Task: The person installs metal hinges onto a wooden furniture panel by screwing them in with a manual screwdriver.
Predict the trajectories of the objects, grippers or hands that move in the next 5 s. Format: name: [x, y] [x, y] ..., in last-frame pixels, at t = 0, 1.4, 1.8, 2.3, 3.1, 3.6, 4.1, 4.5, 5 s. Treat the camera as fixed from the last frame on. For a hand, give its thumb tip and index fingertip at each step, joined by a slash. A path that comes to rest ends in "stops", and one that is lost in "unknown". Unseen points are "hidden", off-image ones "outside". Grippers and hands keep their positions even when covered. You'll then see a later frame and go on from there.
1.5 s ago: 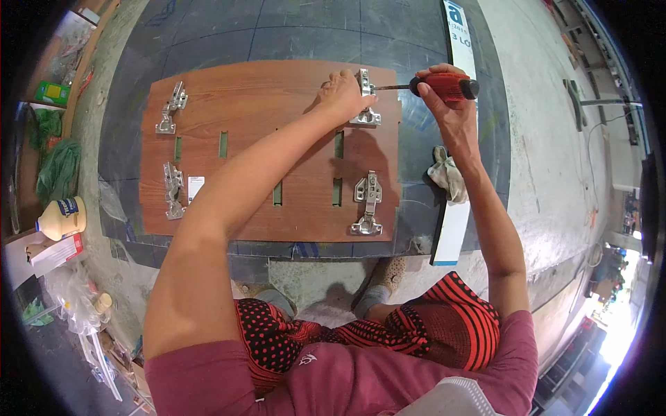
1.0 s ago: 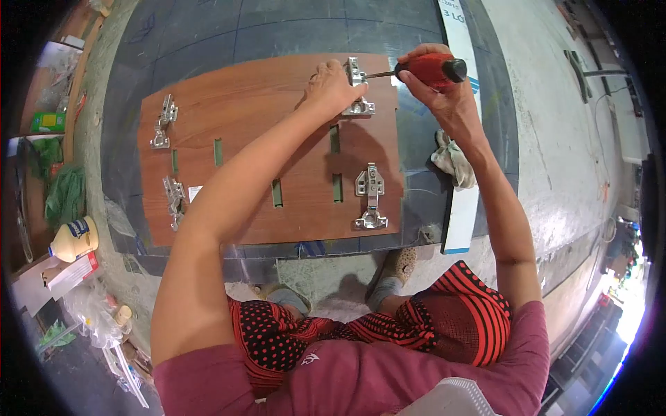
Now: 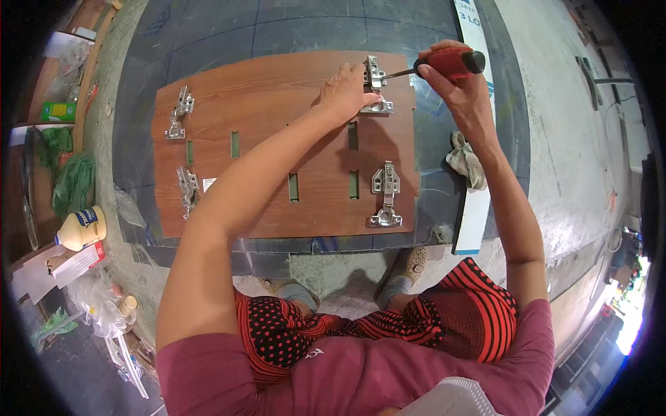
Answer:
red and black screwdriver: [435, 66] [425, 43] [427, 45] [432, 50] [435, 48] [448, 45] [410, 53] [411, 53] [406, 49]
right hand: [421, 70]/[431, 49] [446, 42]/[444, 24] [438, 46]/[439, 18] [456, 38]/[454, 20] [448, 46]/[450, 34] [445, 47]/[451, 27] [397, 59]/[405, 40] [398, 64]/[404, 41] [405, 62]/[406, 33]

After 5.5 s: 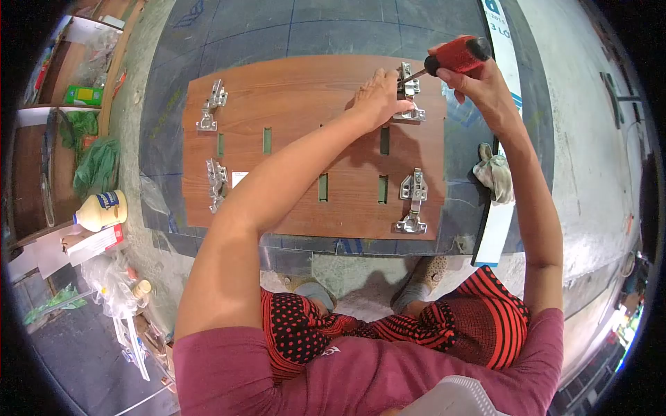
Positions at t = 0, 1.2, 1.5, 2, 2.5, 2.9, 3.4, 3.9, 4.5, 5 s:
red and black screwdriver: [444, 61] [472, 64] [474, 66] [474, 74] [473, 72] [473, 72] [480, 62] [477, 63] [452, 69] [443, 68]
right hand: [437, 74]/[441, 54] [472, 61]/[470, 54] [470, 65]/[478, 53] [470, 72]/[474, 61] [477, 72]/[481, 55] [477, 67]/[477, 51] [490, 59]/[484, 51] [483, 62]/[482, 55] [453, 74]/[460, 46] [444, 86]/[444, 54]

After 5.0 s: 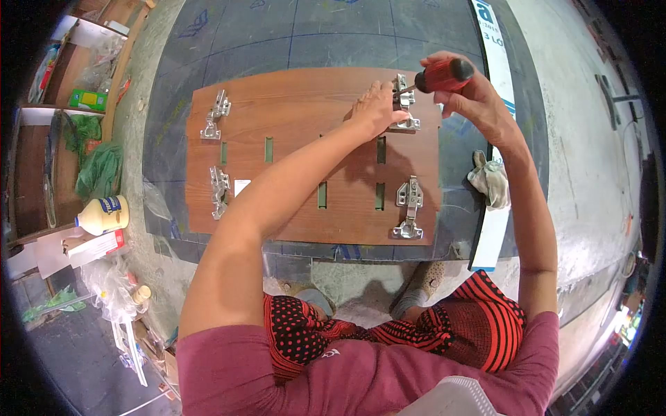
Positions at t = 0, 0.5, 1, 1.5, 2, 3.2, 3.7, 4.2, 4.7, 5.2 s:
red and black screwdriver: [433, 78] [472, 78] [459, 80] [463, 84] [466, 80] [469, 81] [470, 85] [465, 80] stops
right hand: [434, 95]/[435, 65] [475, 70]/[480, 61] [464, 83]/[467, 64] [454, 87]/[462, 72] [473, 80]/[469, 60] [475, 77]/[478, 61] [477, 80]/[478, 66] [482, 81]/[479, 63] [482, 79]/[479, 63] [477, 75]/[479, 55]

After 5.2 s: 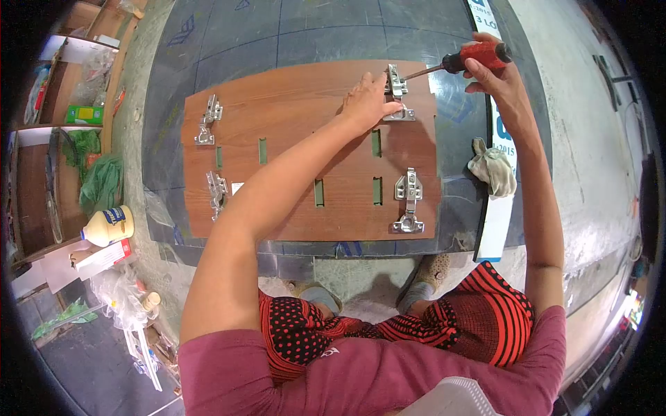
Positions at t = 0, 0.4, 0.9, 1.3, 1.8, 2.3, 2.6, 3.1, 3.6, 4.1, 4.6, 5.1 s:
red and black screwdriver: [458, 62] [454, 63] [457, 67] [452, 61] [455, 68] [458, 61] [439, 73] [437, 70] [426, 73] [472, 59] [450, 68] [454, 64]
right hand: [467, 59]/[469, 39] [459, 65]/[457, 43] [462, 66]/[460, 51] [463, 68]/[460, 40] [453, 69]/[457, 49] [464, 63]/[463, 45] [435, 80]/[441, 60] [438, 82]/[441, 47] [424, 86]/[430, 52] [487, 59]/[482, 33] [456, 67]/[458, 45] [463, 69]/[462, 41]

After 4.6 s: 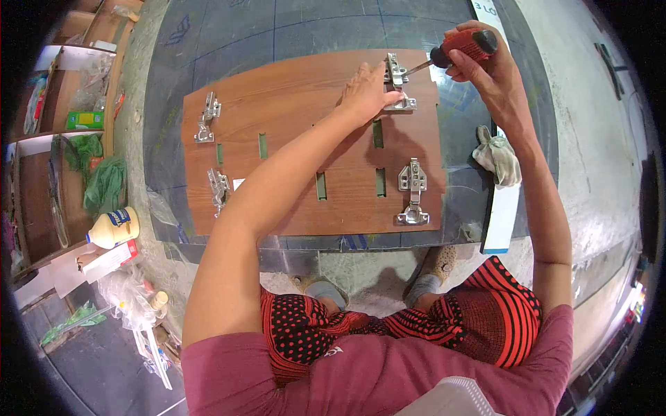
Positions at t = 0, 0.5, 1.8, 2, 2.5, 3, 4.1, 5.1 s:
red and black screwdriver: [450, 53] [454, 49] [452, 54] [463, 44] [455, 48] [451, 51] [428, 44] [471, 46]
right hand: [456, 51]/[457, 29] [463, 53]/[461, 25] [453, 57]/[456, 39] [463, 51]/[466, 28] [456, 64]/[458, 50] [449, 60]/[447, 30] [422, 59]/[430, 32] [463, 33]/[476, 38]

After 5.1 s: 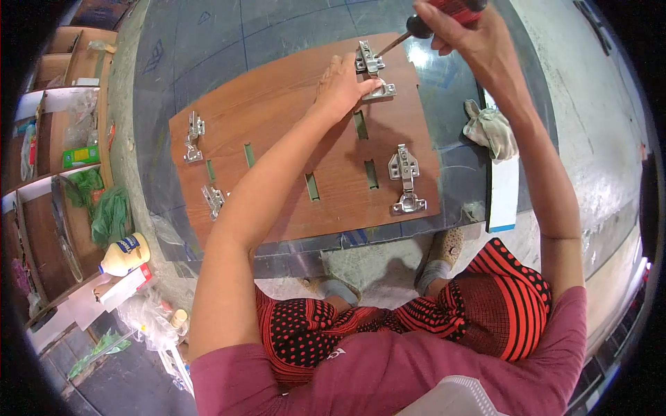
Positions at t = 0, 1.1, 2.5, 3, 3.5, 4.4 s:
red and black screwdriver: [429, 19] [431, 32] [460, 147] [454, 143] [455, 133] [456, 151]
left hand: [380, 84]/[355, 58] [373, 87]/[353, 67] [402, 214]/[415, 197] [408, 209]/[423, 191] [407, 209]/[419, 191] [404, 211]/[416, 192]
right hand: [415, 6]/[434, 8] [434, 26]/[434, 11] [446, 163]/[452, 126] [441, 163]/[445, 123] [453, 150]/[449, 111] [459, 179]/[448, 124]

